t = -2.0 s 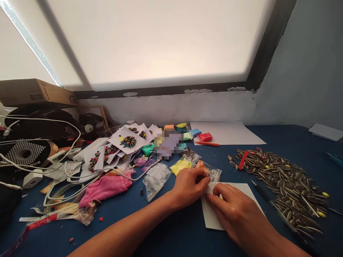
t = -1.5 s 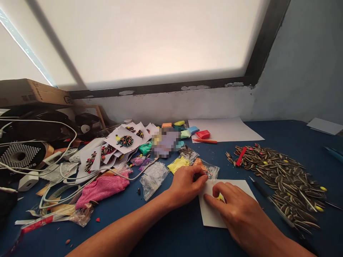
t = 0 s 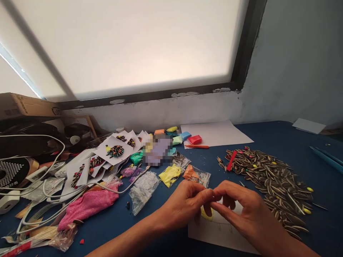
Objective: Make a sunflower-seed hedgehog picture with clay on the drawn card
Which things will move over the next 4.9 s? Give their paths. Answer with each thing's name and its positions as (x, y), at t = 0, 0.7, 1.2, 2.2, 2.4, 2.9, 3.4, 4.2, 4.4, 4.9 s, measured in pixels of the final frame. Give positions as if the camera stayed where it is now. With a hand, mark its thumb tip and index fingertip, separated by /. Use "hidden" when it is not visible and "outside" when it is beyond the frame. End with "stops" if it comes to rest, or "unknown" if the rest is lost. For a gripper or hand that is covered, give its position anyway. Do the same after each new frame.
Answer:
clear bag of black clay: (181, 162) (181, 162) (181, 162) (181, 162) (181, 162) (181, 162) (181, 162) (186, 158) (195, 155) (217, 177)
clear bag of orange clay: (196, 176) (205, 177) (209, 177) (212, 181) (215, 182) hidden hidden (207, 172) (207, 172) hidden
left hand: (219, 192)/(212, 213) (208, 183)/(202, 181) (204, 178)/(206, 184) (210, 188)/(219, 178) (211, 185)/(215, 183) (218, 185)/(214, 193) (211, 177)/(219, 181) (183, 159)/(184, 166) (193, 156)/(195, 160) (215, 174)/(217, 180)
right hand: (211, 200)/(212, 209) (216, 187)/(217, 197) (216, 181)/(214, 189) (218, 179)/(217, 184) (218, 179)/(219, 185) (221, 183)/(223, 185) (225, 181)/(219, 182) (229, 179)/(218, 180) (221, 179)/(214, 177) (222, 176)/(224, 192)

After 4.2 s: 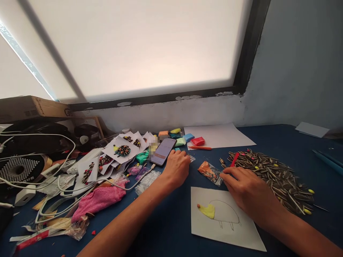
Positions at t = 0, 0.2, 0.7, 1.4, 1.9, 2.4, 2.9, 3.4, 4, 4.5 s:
clear bag of black clay: (189, 158) (198, 156) (220, 177) (222, 184) (218, 182) (216, 184) (215, 184) (215, 180) (217, 184) (217, 184)
left hand: (187, 160)/(188, 166) (196, 157)/(198, 161) (218, 174)/(219, 179) (222, 188)/(228, 172) (218, 177)/(220, 176) (217, 178)/(219, 175) (218, 174)/(215, 177) (222, 190)/(222, 169) (230, 187)/(223, 177) (231, 183)/(218, 177)
right hand: (231, 179)/(220, 180) (223, 178)/(216, 177) (224, 175)/(226, 190) (228, 176)/(231, 181) (227, 180)/(226, 180) (223, 180)/(224, 193) (226, 178)/(218, 180) (223, 184)/(217, 182) (222, 186)/(218, 190) (221, 186)/(217, 186)

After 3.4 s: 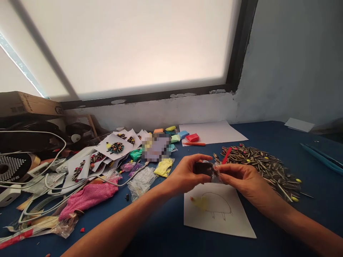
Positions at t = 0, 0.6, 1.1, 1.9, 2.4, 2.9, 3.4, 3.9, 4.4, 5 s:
clear bag of black clay: (207, 170) (209, 173) (208, 173) (208, 174) (204, 167) (208, 170) (208, 172) (208, 176) (206, 176) (194, 161)
left hand: (213, 181)/(214, 161) (221, 176)/(215, 168) (222, 171)/(210, 168) (215, 177)/(213, 169) (205, 167)/(206, 162) (214, 172)/(211, 166) (219, 175)/(211, 169) (220, 178)/(217, 184) (226, 179)/(218, 184) (198, 164)/(201, 155)
right hand: (214, 173)/(210, 173) (214, 176)/(210, 181) (212, 175)/(209, 177) (213, 177)/(211, 181) (217, 170)/(218, 176) (215, 172)/(215, 177) (214, 174)/(215, 181) (214, 176)/(212, 181) (213, 178)/(214, 183) (217, 166)/(217, 172)

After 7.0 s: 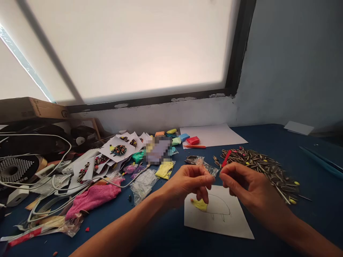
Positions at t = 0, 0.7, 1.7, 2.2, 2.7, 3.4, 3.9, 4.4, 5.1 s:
small black clay ball: (220, 171) hidden (215, 187) (214, 183) hidden hidden hidden (205, 203) (205, 203)
left hand: (216, 174)/(208, 184) (209, 160)/(235, 186) (218, 178)/(213, 185) (215, 176)/(218, 187) (193, 176)/(200, 179) stops
right hand: (218, 175)/(222, 184) (213, 181)/(212, 167) (215, 183)/(213, 167) (216, 184)/(214, 184) (208, 199)/(206, 205) (204, 200)/(204, 206) (212, 201)/(202, 205) (218, 196)/(205, 201) (219, 198)/(207, 206)

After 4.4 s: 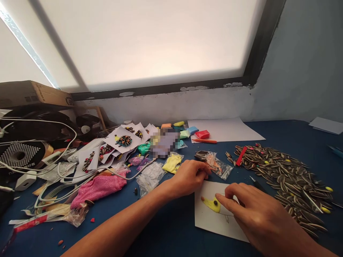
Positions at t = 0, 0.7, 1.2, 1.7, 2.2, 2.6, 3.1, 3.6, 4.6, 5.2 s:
clear bag of black clay: (203, 156) (203, 156) (203, 156) (204, 155) (205, 153) (231, 180) (229, 168) (239, 161) (215, 157) (212, 158)
left hand: (204, 173)/(212, 177) (204, 172)/(212, 177) (204, 173)/(212, 177) (197, 167)/(209, 161) (204, 154)/(209, 154) (244, 180)/(235, 177) (217, 157)/(219, 150) (205, 172)/(211, 169) (203, 172)/(211, 165) (204, 172)/(209, 165)
right hand: (237, 198)/(220, 202) (237, 201)/(222, 208) (243, 182)/(228, 177) (243, 175)/(237, 179) (242, 174)/(234, 166) (241, 174)/(242, 188) (246, 166)/(245, 179) (245, 161)/(242, 165) (218, 152)/(217, 148) (218, 155)/(219, 155)

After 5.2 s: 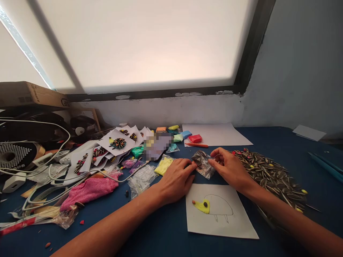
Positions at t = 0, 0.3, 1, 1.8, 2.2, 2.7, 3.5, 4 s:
clear bag of black clay: (202, 161) (201, 161) (199, 167) (201, 172) (203, 170) (185, 162) stops
black pen: (266, 217) (266, 217) (266, 217) (266, 217) (266, 217) (266, 217) (256, 178) (234, 191)
left hand: (193, 175)/(198, 169) (192, 176)/(197, 168) (193, 165)/(201, 165) (199, 175)/(206, 172) (205, 172)/(207, 172) (187, 163)/(189, 155) (196, 183)/(199, 185) (198, 184)/(199, 185)
right hand: (207, 159)/(208, 158) (211, 161)/(206, 160) (202, 165)/(202, 161) (211, 177)/(207, 178) (215, 170)/(218, 174) (232, 169)/(239, 179) (231, 182)/(220, 172) (216, 190)/(215, 207)

